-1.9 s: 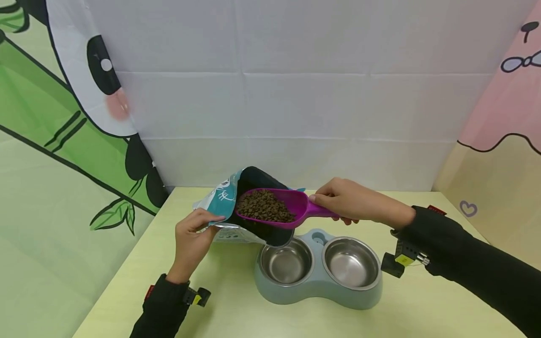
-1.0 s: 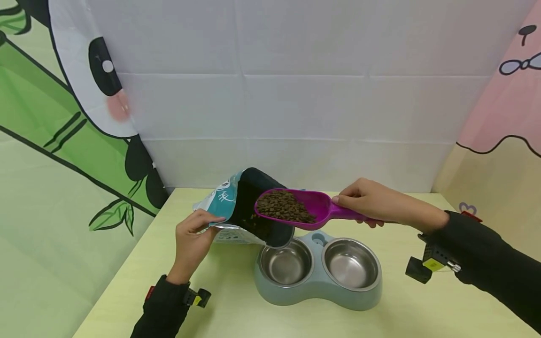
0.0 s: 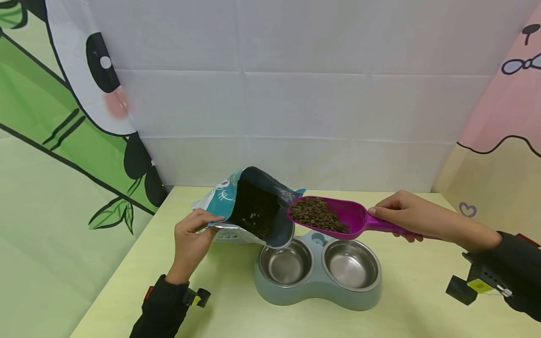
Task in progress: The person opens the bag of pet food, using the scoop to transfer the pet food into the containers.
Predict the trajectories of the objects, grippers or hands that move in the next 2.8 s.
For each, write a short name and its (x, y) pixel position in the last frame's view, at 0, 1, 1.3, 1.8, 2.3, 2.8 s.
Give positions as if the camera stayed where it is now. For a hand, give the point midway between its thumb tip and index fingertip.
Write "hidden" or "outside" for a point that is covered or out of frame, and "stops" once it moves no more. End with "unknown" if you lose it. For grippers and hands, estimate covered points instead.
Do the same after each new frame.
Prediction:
magenta plastic scoop: (340, 217) (366, 205) (370, 209) (377, 220) (379, 229) (383, 235)
teal and white pet food bag: (243, 207) (254, 197) stops
left hand: (214, 221) (226, 211) stops
right hand: (365, 221) (388, 208) (391, 212) (395, 220) (398, 227) (399, 231)

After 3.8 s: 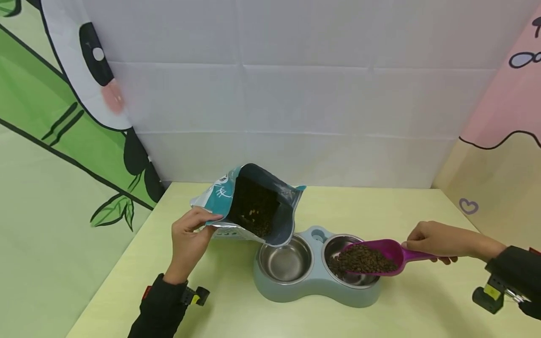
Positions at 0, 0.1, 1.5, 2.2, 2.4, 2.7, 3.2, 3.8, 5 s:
magenta plastic scoop: (382, 256) (383, 256) (392, 250) (394, 246) (395, 234) (394, 233) (389, 232) (383, 212) (341, 181)
right hand: (398, 251) (398, 250) (403, 243) (403, 238) (403, 228) (403, 226) (399, 222) (392, 205) (363, 175)

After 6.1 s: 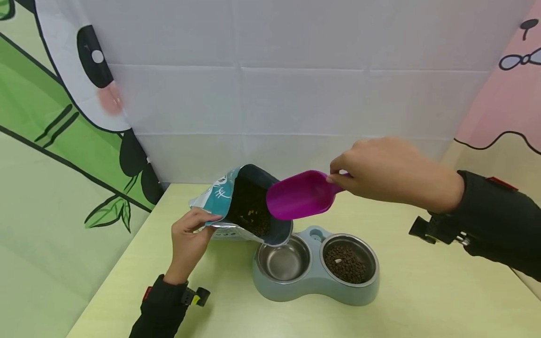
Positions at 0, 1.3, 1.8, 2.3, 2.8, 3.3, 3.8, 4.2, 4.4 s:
magenta plastic scoop: (309, 192) (292, 200) (281, 209) (274, 219) (264, 231) (254, 232) (254, 230) stops
teal and white pet food bag: (242, 204) (242, 203) (246, 200) (245, 201) (239, 206) (233, 213) stops
left hand: (210, 219) (211, 219) (218, 214) (217, 214) (211, 219) (204, 224) stops
right hand: (330, 186) (301, 190) (287, 192) (273, 203) (265, 217) (258, 221) stops

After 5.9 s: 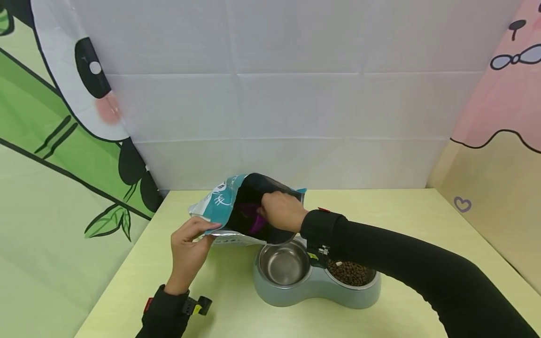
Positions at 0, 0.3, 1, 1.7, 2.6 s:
magenta plastic scoop: (256, 219) (257, 218) (263, 211) (267, 203) (273, 203)
teal and white pet food bag: (241, 210) (242, 210) (246, 206) stops
left hand: (210, 226) (212, 226) (215, 223) (220, 217) (221, 217)
right hand: (258, 214) (259, 214) (267, 207) (272, 200) (290, 203)

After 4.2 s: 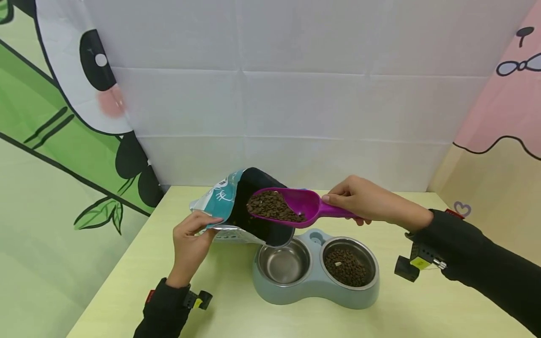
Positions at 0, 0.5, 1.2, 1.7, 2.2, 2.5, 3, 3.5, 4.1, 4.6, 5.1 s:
magenta plastic scoop: (296, 207) (309, 212) (331, 229) (355, 241) (364, 253) (352, 268) (339, 265) (326, 270) (319, 271) (317, 269) (312, 275)
teal and white pet food bag: (242, 207) (239, 209) (232, 217) (227, 220) (226, 220) (227, 220) (232, 215) (232, 216) (233, 216) (233, 216) (227, 219)
left hand: (213, 219) (210, 222) (200, 228) (195, 232) (193, 232) (193, 232) (200, 228) (200, 228) (198, 228) (199, 228) (193, 230)
right hand: (316, 207) (332, 214) (356, 232) (383, 248) (391, 261) (375, 271) (356, 264) (345, 267) (334, 264) (327, 261) (320, 266)

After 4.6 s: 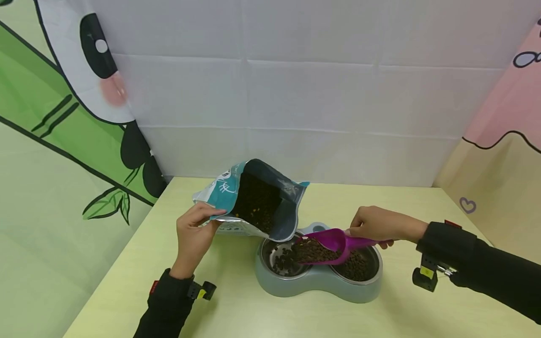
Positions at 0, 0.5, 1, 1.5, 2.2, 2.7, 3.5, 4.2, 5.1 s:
magenta plastic scoop: (331, 246) (327, 251) (317, 259) (311, 253) (306, 243) (317, 236) (335, 227) (348, 220) (324, 212)
teal and white pet food bag: (248, 200) (244, 203) (238, 207) (236, 208) (238, 208) (241, 205) stops
left hand: (215, 213) (211, 215) (204, 220) (203, 219) (204, 219) (209, 217) stops
right hand: (341, 238) (335, 242) (325, 250) (319, 244) (313, 233) (328, 229) (350, 221) (371, 216) (344, 204)

